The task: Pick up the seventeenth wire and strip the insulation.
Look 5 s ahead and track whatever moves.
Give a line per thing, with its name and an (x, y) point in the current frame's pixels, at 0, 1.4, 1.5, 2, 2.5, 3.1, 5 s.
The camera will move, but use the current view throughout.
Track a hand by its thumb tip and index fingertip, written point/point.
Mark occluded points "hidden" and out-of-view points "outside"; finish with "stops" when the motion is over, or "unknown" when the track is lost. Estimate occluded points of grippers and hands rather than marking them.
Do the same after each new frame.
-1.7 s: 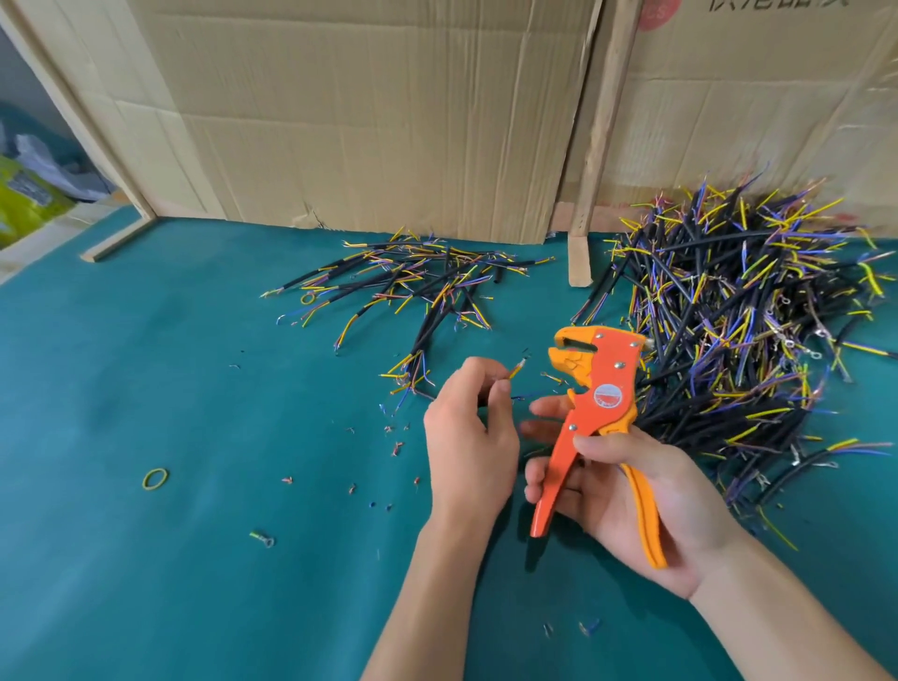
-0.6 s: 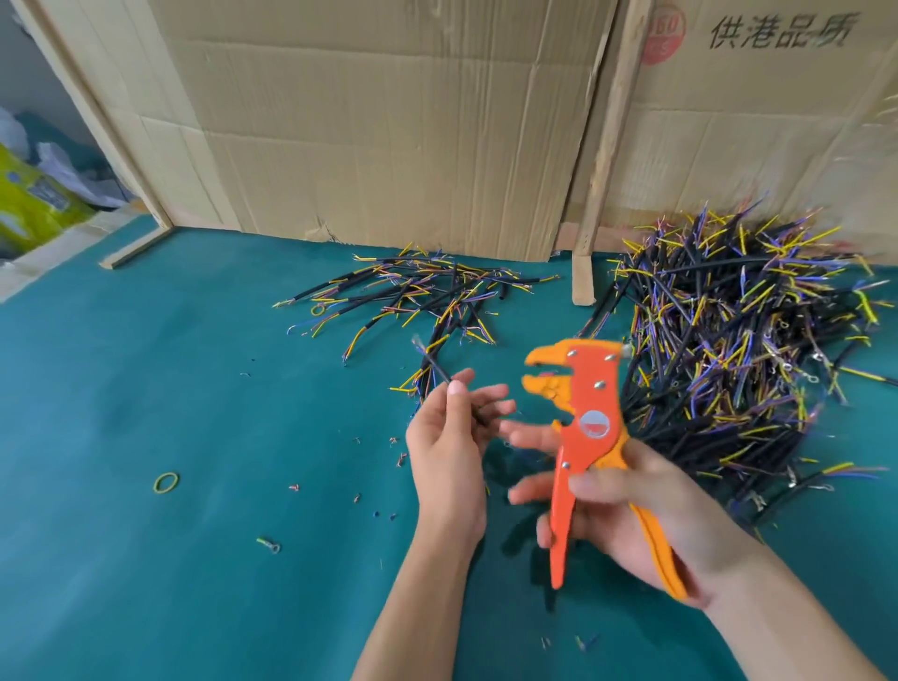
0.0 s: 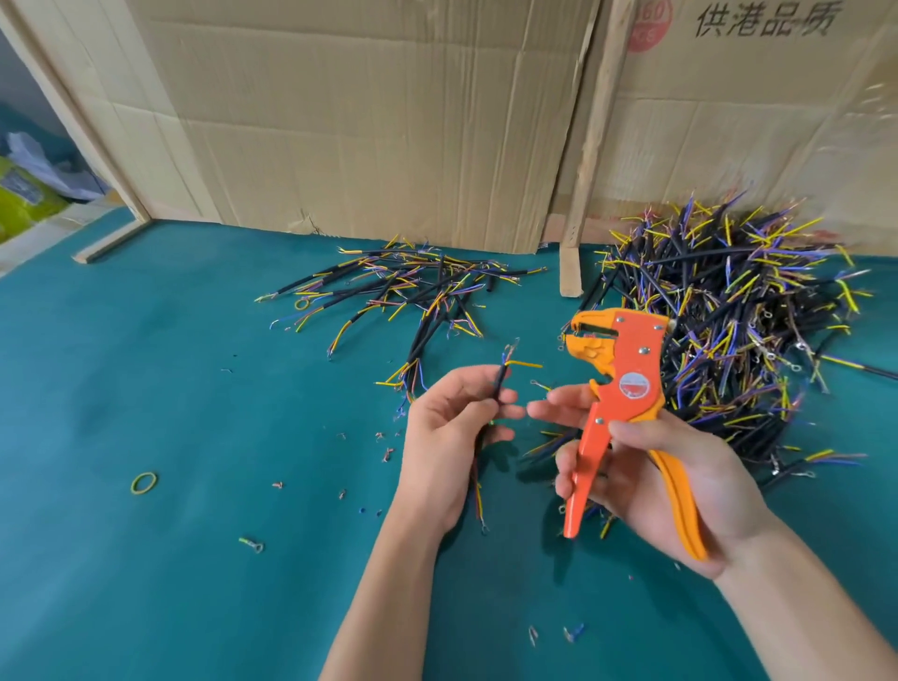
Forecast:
orange wire stripper: (629, 396) (596, 416) (596, 417) (592, 415) (564, 427) (583, 424) (570, 456)
left hand: (491, 410)/(509, 382) (504, 397)/(509, 390) (505, 398)/(511, 389) (494, 392)/(496, 385) (493, 391)/(493, 385) (499, 402)/(505, 387) (425, 362)/(419, 342)
right hand: (602, 434)/(545, 403) (566, 407)/(560, 458) (567, 402)/(566, 458) (552, 438)/(534, 435) (530, 440)/(502, 447) (546, 454)/(528, 454) (525, 507)/(503, 479)

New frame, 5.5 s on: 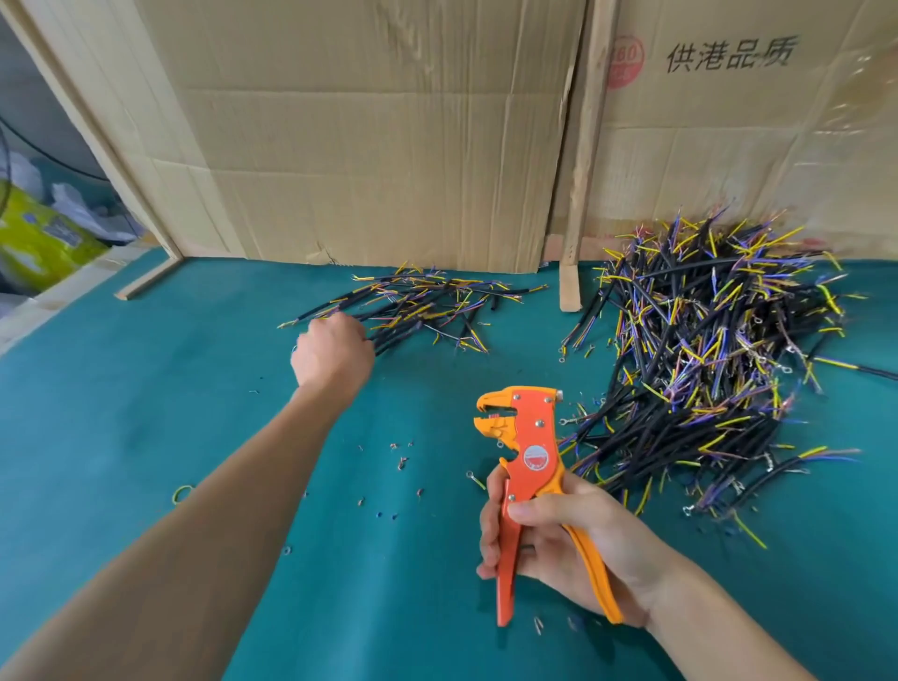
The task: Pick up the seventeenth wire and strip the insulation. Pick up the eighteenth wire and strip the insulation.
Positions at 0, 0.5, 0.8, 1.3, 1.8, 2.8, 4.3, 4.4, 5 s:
orange wire stripper: (535, 468) (540, 459) (573, 433) (595, 418) (589, 424) (586, 423) (555, 438) (553, 440) (547, 449)
short black wire with colored ends: (382, 334) (410, 368) (450, 399) (519, 452) (517, 480) (501, 475) (476, 464) stops
left hand: (359, 345)/(358, 347) (398, 388)/(404, 390) (427, 432)/(429, 443) (500, 485)/(487, 499) (526, 438)/(547, 449) (514, 422)/(520, 414) (474, 420)/(486, 417) (473, 422)/(486, 419) (473, 420)/(489, 410)
right hand: (496, 523)/(480, 496) (508, 503)/(482, 483) (532, 487)/(515, 440) (555, 460)/(524, 411) (560, 470)/(504, 421) (566, 462)/(519, 422) (523, 473)/(503, 442) (524, 473)/(502, 447) (511, 479)/(495, 467)

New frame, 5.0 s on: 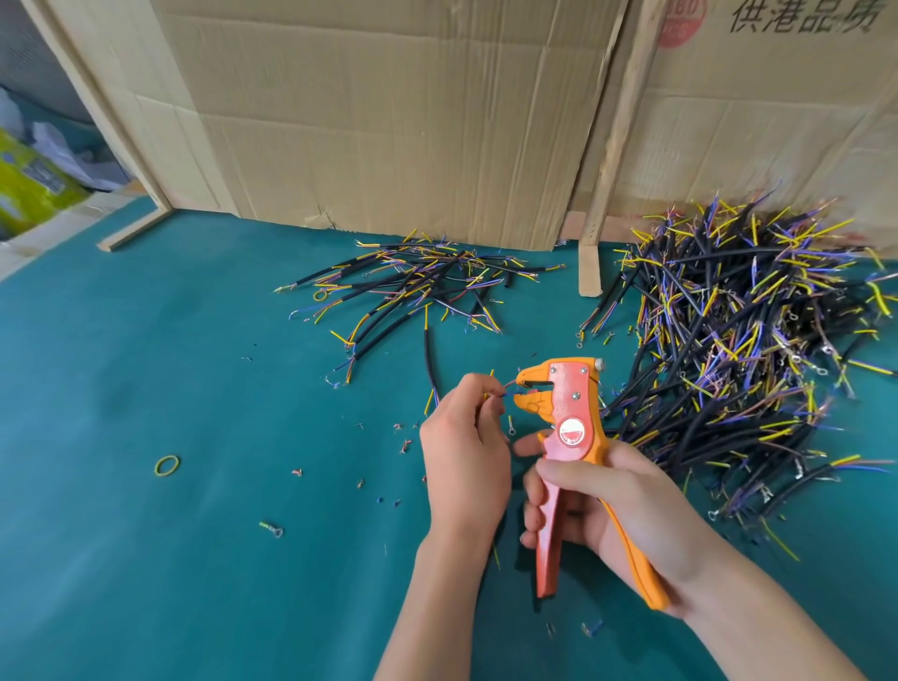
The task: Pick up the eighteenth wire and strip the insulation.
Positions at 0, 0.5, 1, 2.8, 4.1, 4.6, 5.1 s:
orange wire stripper: (571, 442) (591, 430) (582, 431) (595, 460) (631, 422) (625, 420) (601, 447)
short black wire with colored ends: (429, 358) (429, 358) (429, 358) (430, 349) (455, 418) (421, 414) (423, 390)
left hand: (485, 405)/(505, 395) (498, 405)/(515, 403) (479, 394)/(496, 393) (444, 316)/(440, 307) (532, 453)/(531, 437) (499, 403)/(498, 411) (500, 410)/(500, 417)
right hand: (532, 474)/(510, 457) (555, 418)/(526, 442) (555, 463)/(521, 434) (543, 476)/(490, 457) (600, 432)/(532, 420) (600, 456)/(542, 414) (568, 492)/(522, 471)

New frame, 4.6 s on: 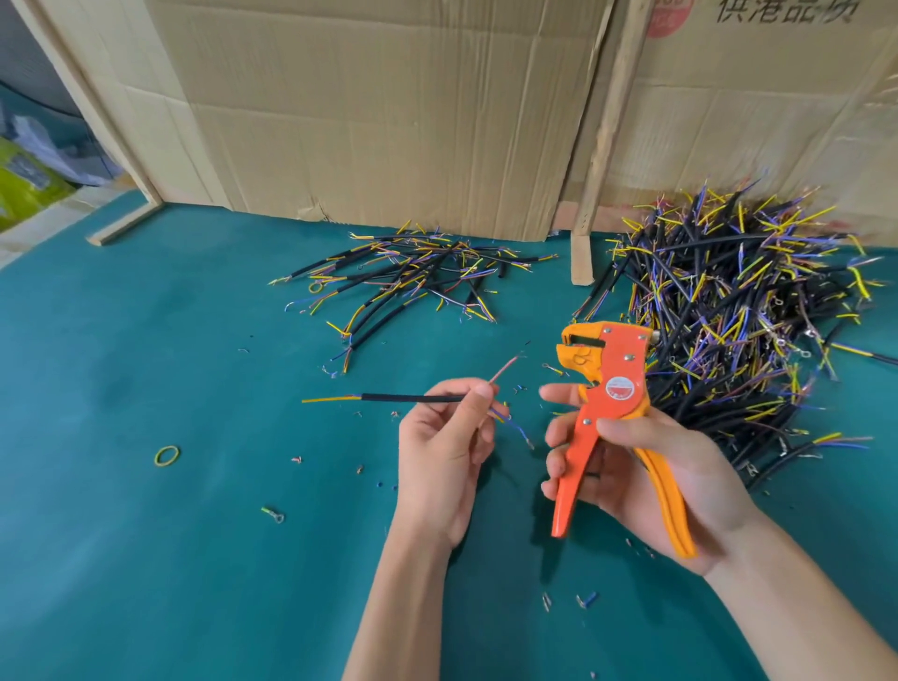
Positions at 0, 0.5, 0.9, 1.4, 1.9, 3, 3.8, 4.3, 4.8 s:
orange wire stripper: (616, 399) (593, 425) (603, 424) (607, 423) (606, 411) (552, 452) (572, 441) (546, 485) (520, 529)
short black wire with colored ends: (418, 399) (419, 376) (423, 376) (420, 384) (415, 400) (400, 402) (407, 401) (504, 385) (600, 369)
left hand: (495, 387)/(493, 395) (496, 395)/(496, 401) (501, 400)/(500, 404) (503, 396)/(506, 400) (483, 392)/(488, 387) (467, 386)/(468, 385) (476, 392)/(477, 389) unknown
right hand: (592, 432)/(537, 397) (562, 468)/(517, 452) (567, 418)/(544, 454) (562, 433)/(527, 451) (579, 449)/(551, 426) (495, 486)/(484, 472) (487, 479)/(544, 490) unknown

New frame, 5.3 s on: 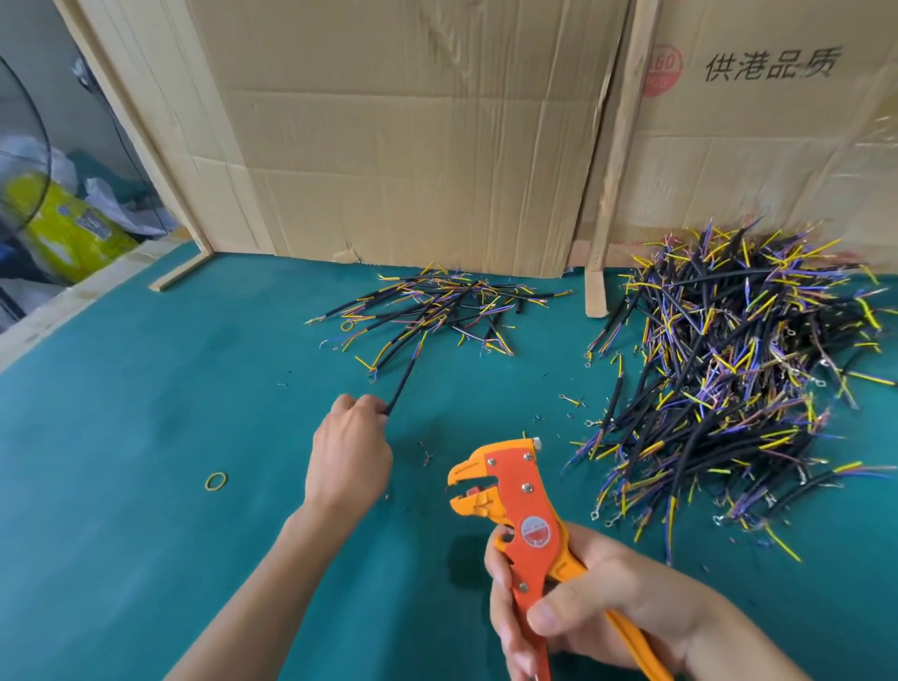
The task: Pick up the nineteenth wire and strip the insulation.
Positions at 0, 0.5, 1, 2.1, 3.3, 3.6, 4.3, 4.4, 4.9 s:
orange wire stripper: (536, 542) (605, 462) (600, 454) (648, 432) (571, 472) (573, 472) (587, 457) (588, 457) (604, 447)
short black wire with colored ends: (400, 388) (444, 403) (432, 420) (464, 482) (453, 480) (458, 481) (444, 480) (442, 478) (425, 467)
left hand: (369, 417)/(379, 411) (475, 426)/(471, 437) (494, 435)/(477, 435) (534, 466)/(541, 472) (477, 435)/(491, 433) (481, 436)/(495, 435) (503, 438)/(508, 435) (496, 438)/(503, 435) (493, 441)/(478, 430)
right hand: (499, 633)/(483, 593) (575, 503)/(543, 468) (558, 499)/(531, 458) (603, 459)/(573, 425) (537, 524)/(513, 479) (535, 532)/(512, 481) (536, 483)/(516, 476) (529, 497)/(515, 473) (562, 487)/(539, 454)

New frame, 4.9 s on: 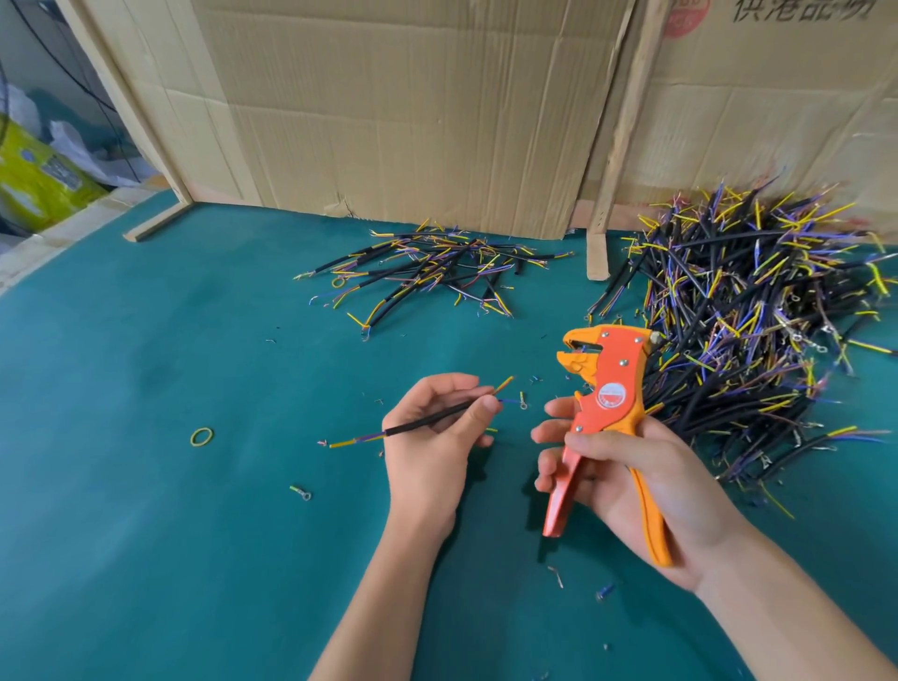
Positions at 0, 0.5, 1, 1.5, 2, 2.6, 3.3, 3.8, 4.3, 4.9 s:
orange wire stripper: (609, 406) (586, 420) (578, 422) (578, 419) (577, 422) (582, 419) (575, 424) (585, 415) (577, 424) (562, 439)
short black wire with colored ends: (425, 421) (439, 427) (457, 441) (464, 440) (466, 442) (470, 442) (492, 447) (439, 384) (440, 347) (439, 344)
left hand: (491, 400)/(477, 389) (502, 419)/(499, 407) (508, 419)/(519, 416) (510, 414)/(514, 406) (516, 418)/(520, 412) (517, 421)/(523, 415) (514, 425)/(528, 406) (500, 408)/(505, 407) (474, 394)/(484, 406) (477, 390)/(487, 403)
right hand: (565, 445)/(539, 413) (539, 465)/(522, 425) (540, 464)/(525, 425) (544, 463)/(525, 422) (542, 463)/(521, 406) (548, 460)/(521, 411) (543, 464)/(522, 407) (556, 456)/(517, 400) (550, 462)/(520, 410) (525, 487)/(492, 450)

